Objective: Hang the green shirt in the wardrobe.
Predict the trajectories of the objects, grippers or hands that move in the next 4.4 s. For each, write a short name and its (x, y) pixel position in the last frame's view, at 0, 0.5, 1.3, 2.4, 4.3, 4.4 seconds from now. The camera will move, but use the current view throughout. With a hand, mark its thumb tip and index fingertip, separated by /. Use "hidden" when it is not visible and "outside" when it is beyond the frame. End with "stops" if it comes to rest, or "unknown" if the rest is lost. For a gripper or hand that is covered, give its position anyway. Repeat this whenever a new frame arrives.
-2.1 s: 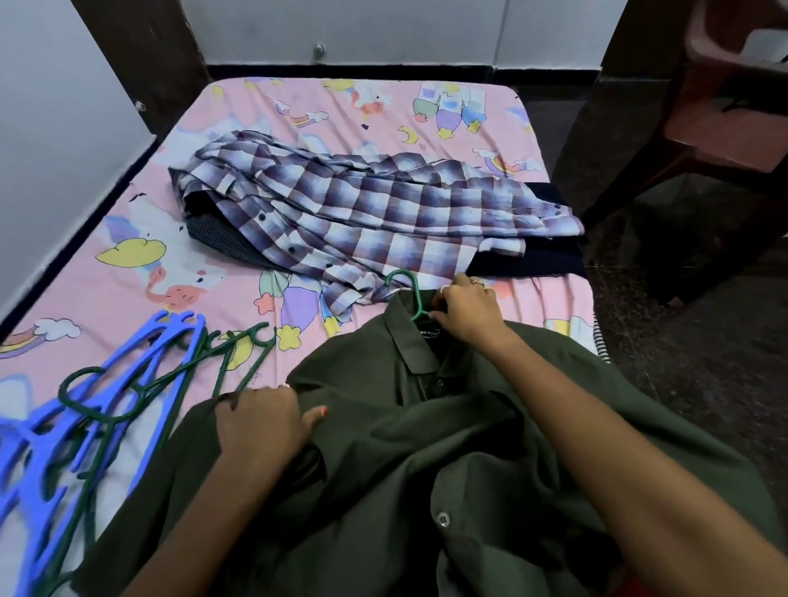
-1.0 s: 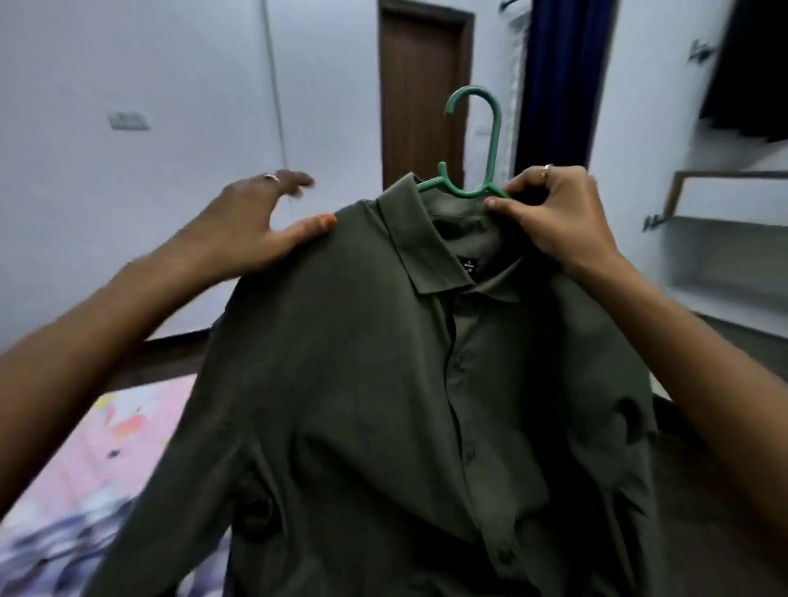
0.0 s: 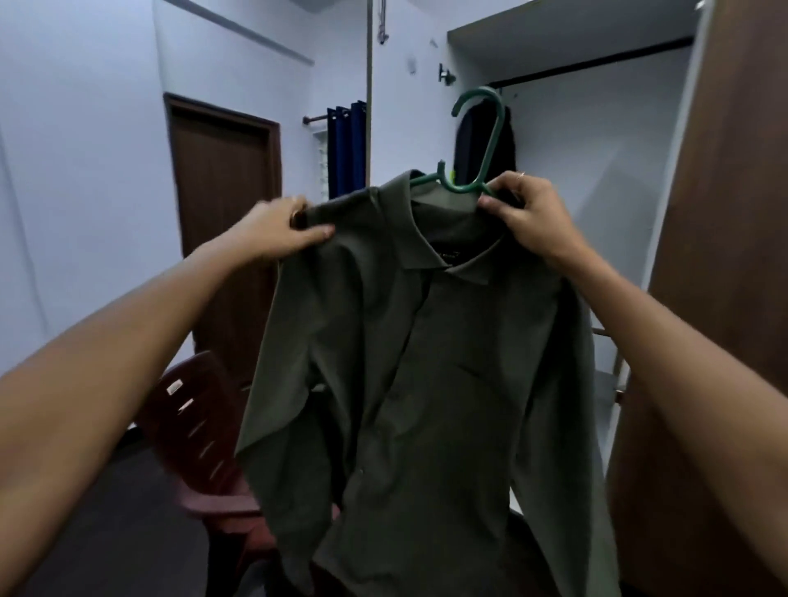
olive green shirt: (419, 388) (438, 401) (456, 295) (504, 202) (489, 176) (491, 180)
green plastic hanger: (462, 187) (482, 235) (473, 206) (519, 128) hidden (512, 118)
left hand: (336, 232)/(320, 225) (344, 285)/(328, 268) (421, 215)/(413, 225) (487, 134)/(482, 136) unknown
right hand: (480, 202)/(485, 201) (503, 251)/(506, 236) (511, 230)/(513, 236) (546, 146)/(556, 135) (505, 166)/(507, 159) (502, 170)/(504, 162)

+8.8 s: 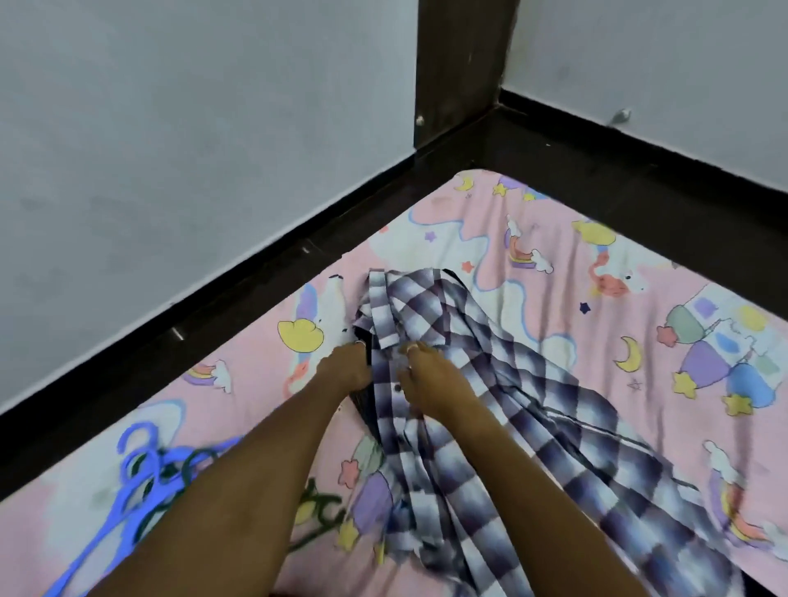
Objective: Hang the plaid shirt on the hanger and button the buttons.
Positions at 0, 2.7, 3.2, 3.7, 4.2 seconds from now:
purple plaid shirt: (492, 406) outside outside (411, 594) outside

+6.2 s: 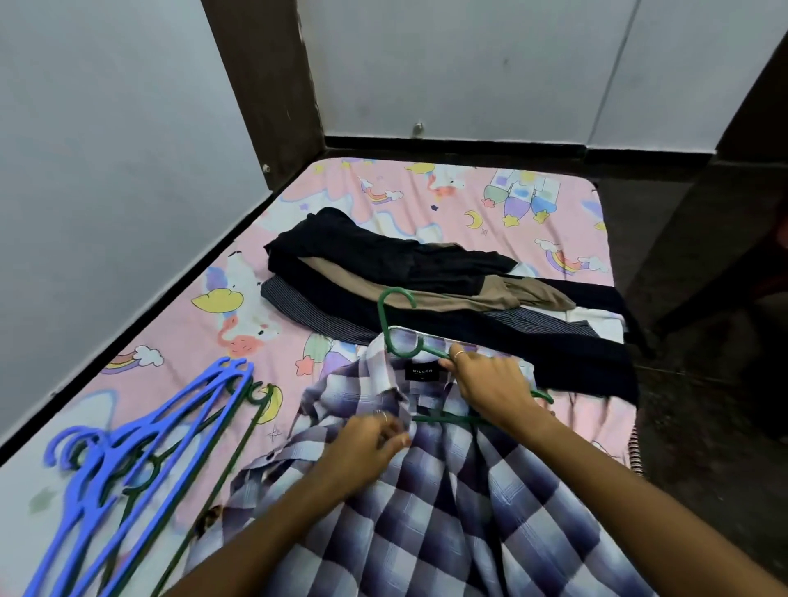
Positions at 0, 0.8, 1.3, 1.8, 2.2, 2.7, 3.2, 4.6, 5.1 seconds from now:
purple plaid shirt: (425, 505) (421, 468) (423, 469) (428, 565) hidden hidden hidden hidden outside
green plastic hanger: (409, 354) (378, 332) (387, 324) (412, 271) (328, 132) outside hidden hidden (468, 259)
left hand: (403, 427)/(400, 435) (354, 349)/(352, 361) (368, 346)/(350, 363) (345, 279)/(345, 262) (213, 129)/(230, 131) (99, 22)/(13, 125) (269, 27)/outside unknown
right hand: (445, 361)/(461, 361) (470, 292)/(472, 302) (535, 325)/(533, 341) (695, 206)/(703, 260) (729, 404)/(717, 364) (752, 114)/outside unknown

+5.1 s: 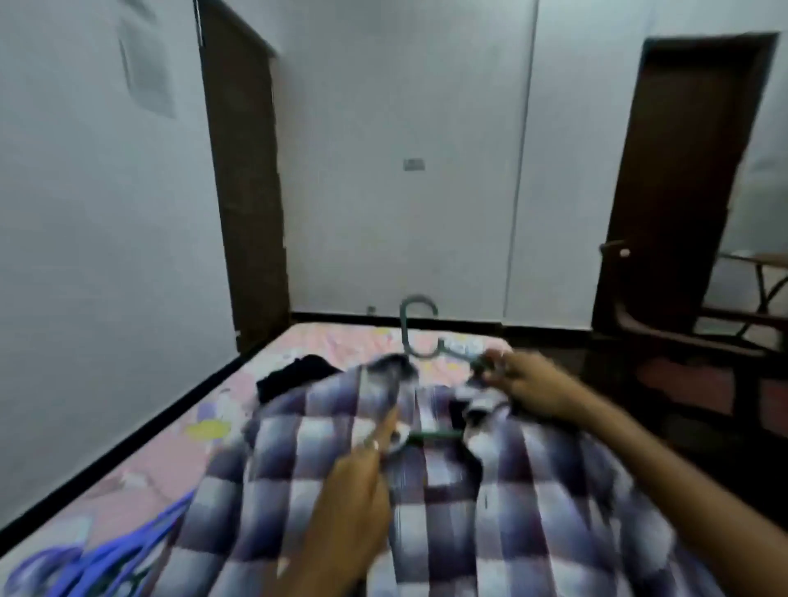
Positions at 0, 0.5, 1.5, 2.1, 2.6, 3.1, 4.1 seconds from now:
purple plaid shirt: (431, 499) outside outside outside outside outside outside
green plastic hanger: (426, 353) (429, 546) (454, 439) (407, 493) stops
left hand: (374, 425)/(397, 419) outside (399, 460)/(386, 462) (376, 537)/(375, 541) (404, 512)/(397, 533) (411, 519)/(403, 535) (408, 525)/(410, 529)
right hand: (485, 378)/(475, 371) (449, 540)/(467, 542) (474, 439)/(493, 463) (441, 539)/(442, 543) (435, 544)/(443, 548) (443, 539)/(446, 538) (414, 521)/(411, 525)

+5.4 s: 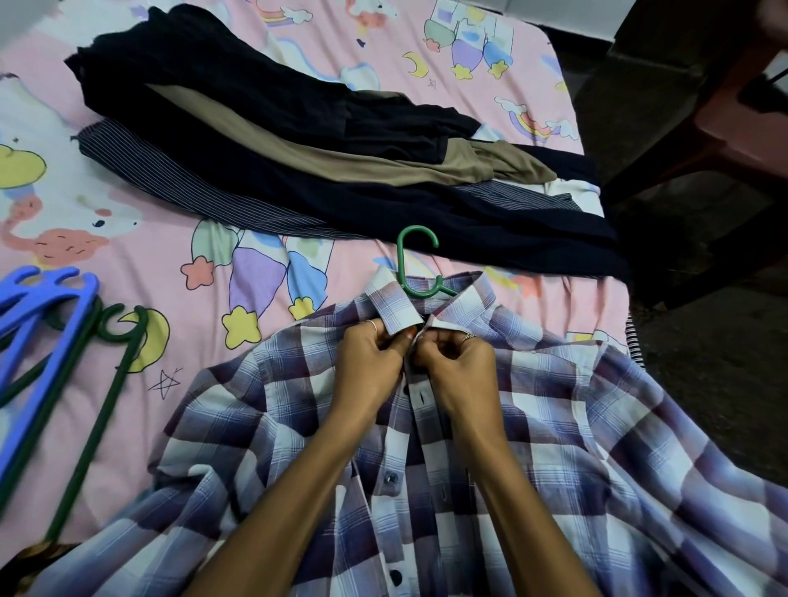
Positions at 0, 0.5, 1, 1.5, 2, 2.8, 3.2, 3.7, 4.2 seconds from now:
left hand: (410, 329)/(413, 326) (413, 328)/(412, 325) (426, 331)/(420, 327) (408, 319)/(413, 320) (408, 323)/(412, 316) (411, 318)/(419, 323) (415, 315)/(424, 330) (409, 309)/(422, 328) (414, 309)/(428, 324)
right hand: (419, 344)/(411, 348) (422, 338)/(412, 344) (423, 333)/(411, 340) (416, 333)/(415, 345) (421, 332)/(424, 339) (426, 330)/(428, 345) (427, 323)/(424, 341) (415, 318)/(416, 329) (420, 315)/(429, 332)

